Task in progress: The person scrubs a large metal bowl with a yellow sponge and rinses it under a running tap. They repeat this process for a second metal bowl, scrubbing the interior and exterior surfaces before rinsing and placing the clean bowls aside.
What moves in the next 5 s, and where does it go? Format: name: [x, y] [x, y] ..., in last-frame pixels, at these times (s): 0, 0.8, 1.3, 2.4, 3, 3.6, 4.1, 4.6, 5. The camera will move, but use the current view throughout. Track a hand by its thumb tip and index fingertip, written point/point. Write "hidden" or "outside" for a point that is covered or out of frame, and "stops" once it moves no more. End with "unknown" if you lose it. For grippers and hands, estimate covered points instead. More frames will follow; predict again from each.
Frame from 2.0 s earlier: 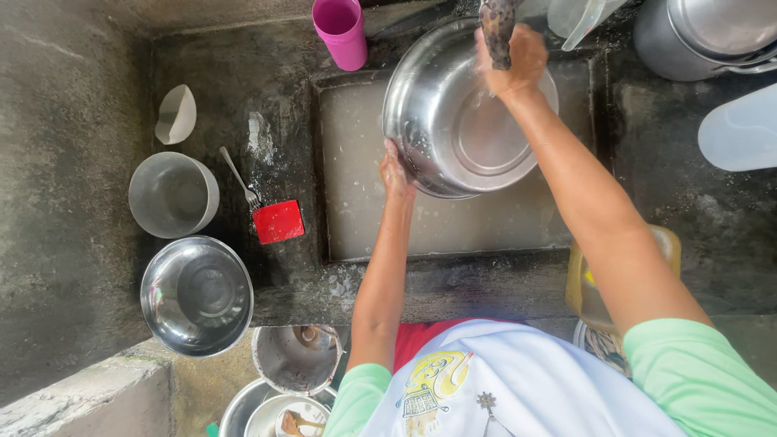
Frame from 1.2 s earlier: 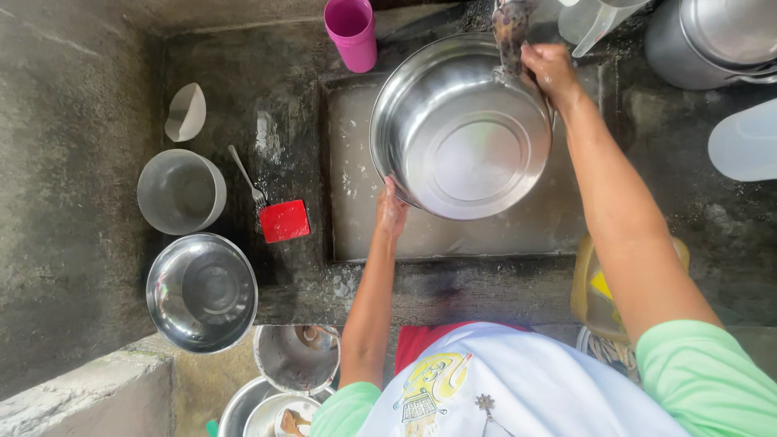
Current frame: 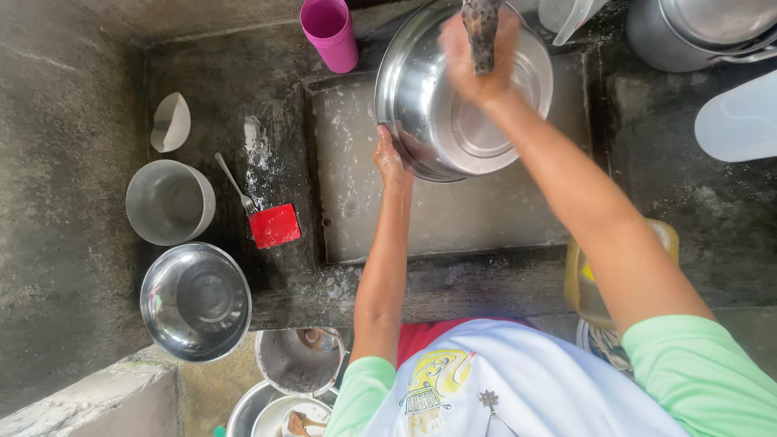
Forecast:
large stainless steel bowl: [463, 91] [403, 78] [528, 98] [421, 187] [562, 164] [524, 147] [487, 98] [414, 135] [462, 159]
left hand: [379, 128]/[398, 126] [339, 142]/[357, 132] [422, 133]/[440, 128] [331, 219]/[330, 195] [460, 169]/[442, 141] [454, 132]/[432, 90] [406, 134]/[411, 124] [351, 173]/[345, 163] [379, 190]/[369, 183]
right hand: [446, 58]/[449, 35] [447, 110]/[459, 69] [630, 78]/[629, 89] [502, 101]/[498, 121] [653, 156]/[659, 117] [599, 138]/[606, 91] [474, 126]/[476, 102] [431, 149]/[423, 122] [529, 124]/[537, 99]

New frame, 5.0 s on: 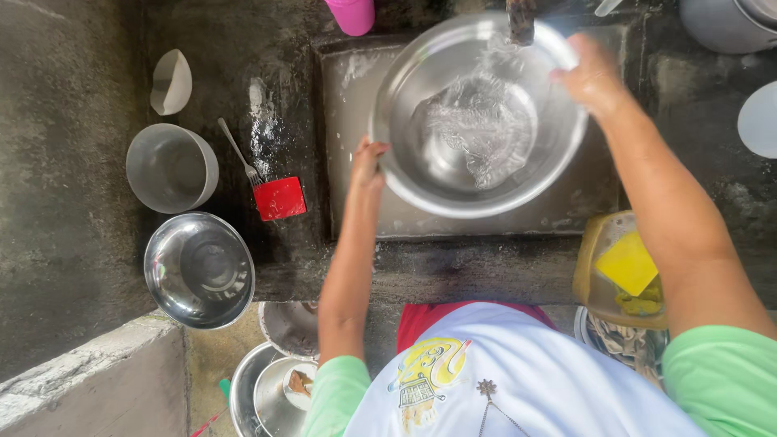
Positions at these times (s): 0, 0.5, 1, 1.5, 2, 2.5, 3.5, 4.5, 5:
large stainless steel bowl: [478, 115] [450, 93] [385, 71] [482, 120] [499, 113] [475, 93] [485, 109] [469, 68] [427, 99]
left hand: [388, 144]/[379, 136] [386, 114]/[363, 85] [350, 147]/[320, 133] [411, 194]/[430, 190] [408, 142]/[418, 131] [390, 121]/[400, 123] [410, 108]/[412, 108] [386, 105]/[404, 99] [352, 149]/[370, 138]
right hand: [552, 80]/[562, 53] [512, 82]/[519, 60] [437, 22]/outside [520, 70]/[525, 50] [596, 86]/[602, 90] [467, 56]/[473, 40] [459, 29]/[464, 26] [446, 145]/[437, 132] [448, 61]/[458, 10]

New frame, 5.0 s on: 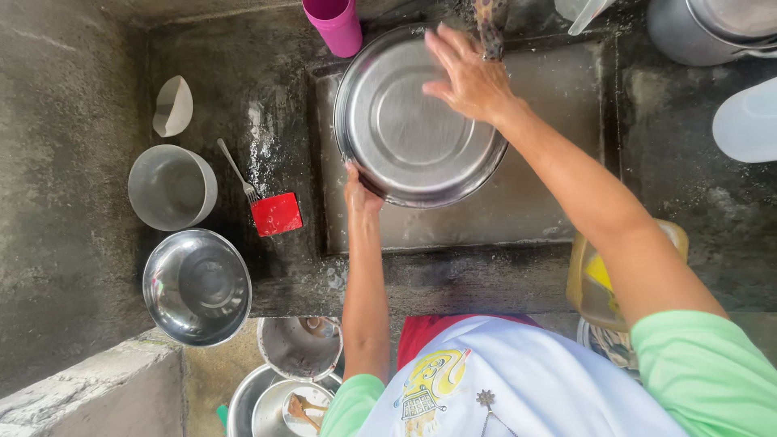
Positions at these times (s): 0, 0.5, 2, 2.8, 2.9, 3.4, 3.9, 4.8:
large stainless steel bowl: [421, 115] [550, 75] [413, 151] [423, 138] [440, 156] [432, 147] [459, 106] [442, 105]
left hand: [348, 163]/[365, 153] [430, 81]/[421, 71] [334, 183]/[326, 158] [372, 187]/[354, 143] [380, 197]/[362, 155] [361, 154]/[347, 146] [388, 131]/[372, 138] [383, 140]/[370, 147]
right hand: [439, 80]/[447, 32] [652, 99]/[645, 93] [478, 108]/[475, 73] [452, 74]/[462, 46] [437, 78]/[449, 58] [412, 81]/[414, 80] [461, 121]/[464, 122] [428, 154]/[432, 125]

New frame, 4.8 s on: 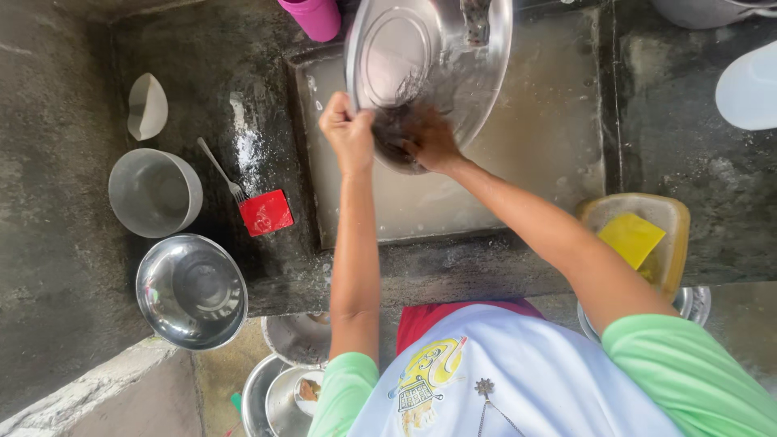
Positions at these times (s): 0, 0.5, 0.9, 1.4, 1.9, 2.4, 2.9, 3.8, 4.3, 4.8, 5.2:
large stainless steel bowl: [427, 67] [547, 107] [458, 50] [416, 87] [478, 104] [558, 62] [509, 152] [467, 79] [486, 44] [611, 175] outside
left hand: [367, 110]/[353, 119] [426, 132]/[432, 132] [352, 73]/[359, 78] [373, 175]/[390, 166] [374, 125]/[377, 108] [432, 40]/[429, 39] [406, 146]/[402, 110] [406, 110]/[399, 98] [413, 99]/[403, 73] [575, 256]/[575, 218] [714, 368]/[775, 366]
right hand: [416, 122]/[419, 91] [633, 121]/[644, 101] [539, 43]/[557, 28] [475, 40]/[479, 31] [582, 78]/[583, 68] [712, 48]/[672, 41] [640, 137]/[630, 130] [475, 50]/[482, 43] [457, 163]/[469, 114] [598, 229]/[601, 220] [735, 362]/[739, 349]

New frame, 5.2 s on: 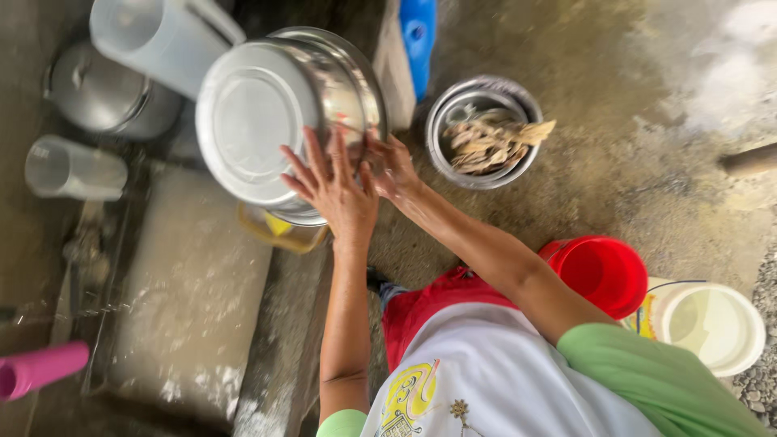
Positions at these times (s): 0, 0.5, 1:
large stainless steel bowl: [291, 124] [526, 97] [553, 72]
left hand: [362, 164]/[336, 132] [544, 145]/[561, 101] [553, 113]/[573, 69]
right hand: [372, 136]/[354, 135] [569, 139]/[545, 129] [598, 123]/[580, 108]

